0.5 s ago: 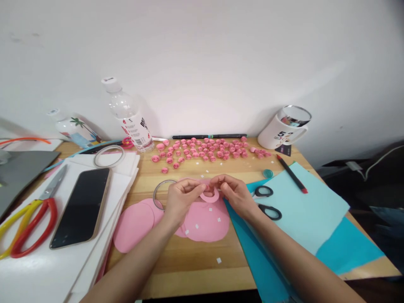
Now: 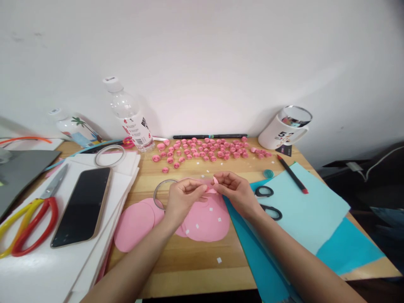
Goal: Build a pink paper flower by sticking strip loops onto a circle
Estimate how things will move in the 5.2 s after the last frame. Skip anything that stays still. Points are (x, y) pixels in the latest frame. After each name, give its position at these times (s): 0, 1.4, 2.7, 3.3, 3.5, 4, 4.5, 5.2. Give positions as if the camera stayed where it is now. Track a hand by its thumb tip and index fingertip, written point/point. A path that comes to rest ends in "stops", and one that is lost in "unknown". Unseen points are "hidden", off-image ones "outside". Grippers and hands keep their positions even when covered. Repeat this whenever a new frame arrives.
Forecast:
pink paper strip flower coil: (212, 187) (210, 187) (210, 195) stops
left hand: (210, 188)/(206, 188) (209, 185)/(201, 178) (214, 194)/(205, 178) (213, 193)/(204, 178) (214, 194)/(204, 178) (214, 194)/(205, 179) (212, 195)/(203, 178) (215, 197)/(206, 181)
right hand: (215, 186)/(215, 178) (211, 194)/(209, 185) (210, 198)/(207, 184) (211, 197)/(206, 185) (210, 200)/(205, 185) (211, 198)/(205, 185) (212, 200)/(204, 186) (212, 202)/(202, 190)

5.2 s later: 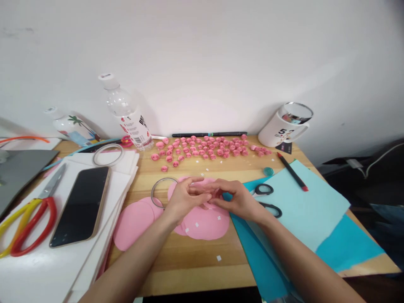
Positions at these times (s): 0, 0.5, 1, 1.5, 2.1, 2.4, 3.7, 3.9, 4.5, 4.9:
pink paper strip flower coil: (210, 196) (208, 192) (207, 189) (209, 189) (210, 191) (210, 190) (209, 191) (209, 191) (194, 177) (178, 166)
left hand: (214, 196)/(205, 179) (211, 191)/(202, 177) (210, 188)/(204, 183) (212, 190)/(210, 183) (208, 192)/(211, 189) (208, 192)/(212, 192) (211, 190)/(212, 186) (211, 191)/(211, 181) (196, 178)/(196, 172) (180, 168)/(180, 160)
right hand: (211, 201)/(201, 188) (209, 199)/(205, 184) (212, 187)/(213, 185) (212, 189)/(213, 188) (215, 191)/(212, 187) (216, 191)/(213, 187) (212, 190)/(218, 184) (211, 190)/(217, 184) (210, 187)/(210, 183) (197, 200)/(186, 197)

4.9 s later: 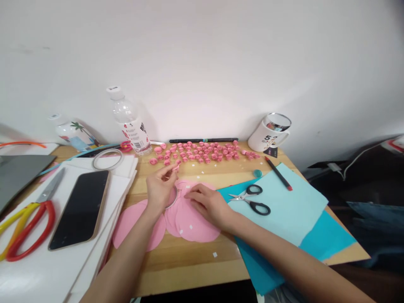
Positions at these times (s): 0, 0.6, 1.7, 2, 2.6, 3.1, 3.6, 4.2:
pink paper strip flower coil: (176, 168) (169, 166) (157, 165) (156, 165) (158, 166) (164, 168) (189, 177) (195, 179)
thin tape roll: (165, 194) (177, 179) (179, 185) (178, 184) (180, 184) (184, 187) (192, 193) (191, 199)
small black-handled scissors: (250, 199) (250, 199) (251, 199) (234, 199) (205, 203) (216, 195) (239, 203) (243, 197)
left hand: (178, 170)/(178, 163) (170, 170)/(172, 160) (161, 166)/(156, 160) (159, 165)/(155, 160) (161, 167)/(157, 161) (166, 169)/(162, 162) (188, 181)/(194, 174) (198, 181)/(199, 175)
right hand: (194, 200)/(184, 198) (187, 188)/(184, 185) (260, 203)/(248, 192) (235, 210)/(228, 187) (195, 210)/(195, 197) (212, 197)/(213, 195) (251, 210)/(235, 195) (230, 191)/(228, 191)

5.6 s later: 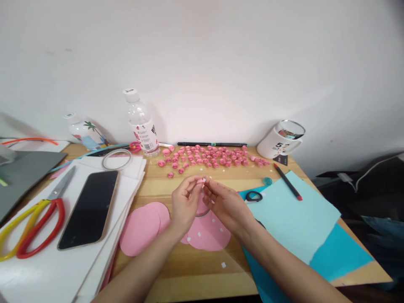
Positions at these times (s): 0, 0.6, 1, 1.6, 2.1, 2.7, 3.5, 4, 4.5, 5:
pink paper strip flower coil: (203, 180) (203, 180) (203, 183) (210, 184) (211, 188) (210, 191) (211, 189) (205, 182) (213, 189) (213, 189)
left hand: (202, 183)/(203, 180) (203, 184)/(203, 179) (202, 188)/(204, 181) (211, 189)/(214, 184) (211, 189)/(214, 188) (208, 192)/(215, 191) (208, 191)/(216, 190) (207, 184)/(206, 180) (214, 190)/(215, 187) (212, 189)/(214, 185)
right hand: (210, 180)/(208, 181) (207, 180)/(208, 181) (205, 179)/(206, 181) (214, 188)/(215, 187) (216, 189)/(217, 190) (215, 190)/(212, 192) (216, 190)/(213, 192) (231, 180)/(234, 191) (221, 188)/(218, 189) (221, 191)/(217, 194)

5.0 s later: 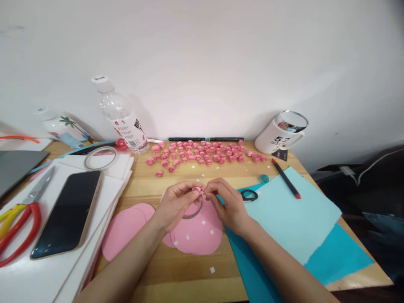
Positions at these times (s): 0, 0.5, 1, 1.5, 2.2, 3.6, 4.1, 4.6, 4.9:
pink paper strip flower coil: (201, 192) (203, 195) (203, 196) (198, 193) (199, 190) (197, 187) (218, 172) (227, 166) (229, 166)
left hand: (199, 192)/(202, 188) (203, 197)/(205, 189) (203, 197)/(200, 180) (202, 194)/(198, 190) (202, 194)/(199, 188) (199, 191)/(201, 186) (198, 190)/(199, 187) stops
right hand: (210, 193)/(206, 197) (209, 192)/(205, 193) (206, 195)/(197, 194) (203, 197)/(198, 192) (203, 194)/(199, 190) (205, 195)/(198, 192) (221, 178)/(217, 178) (232, 168)/(230, 167) (237, 169)/(234, 167)

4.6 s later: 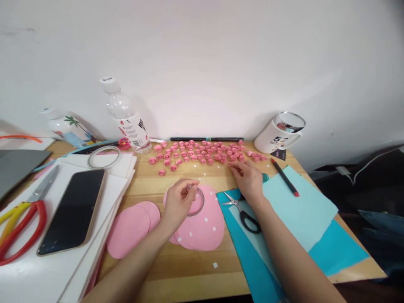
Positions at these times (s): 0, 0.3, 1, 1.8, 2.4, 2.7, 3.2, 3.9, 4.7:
thin tape roll: (192, 201) (192, 201) (189, 197) (163, 200) stops
loose pink paper spiral: hidden hidden hidden (197, 204) (200, 202) (202, 194) (206, 186) (211, 200) (205, 208)
left hand: (198, 187)/(201, 186) (197, 185)/(200, 185) (214, 214)/(209, 193) (178, 191)/(180, 187) (205, 198)/(205, 196) (195, 183)/(196, 175) (196, 182)/(192, 172) (206, 190)/(205, 184) (204, 189)/(201, 193)
right hand: (233, 167)/(231, 166) (238, 168)/(234, 166) (227, 178)/(223, 177) (207, 215)/(209, 200) (207, 210)/(203, 195) (206, 207)/(204, 193) (215, 188)/(210, 176) (212, 185)/(209, 186) (212, 189)/(204, 190)

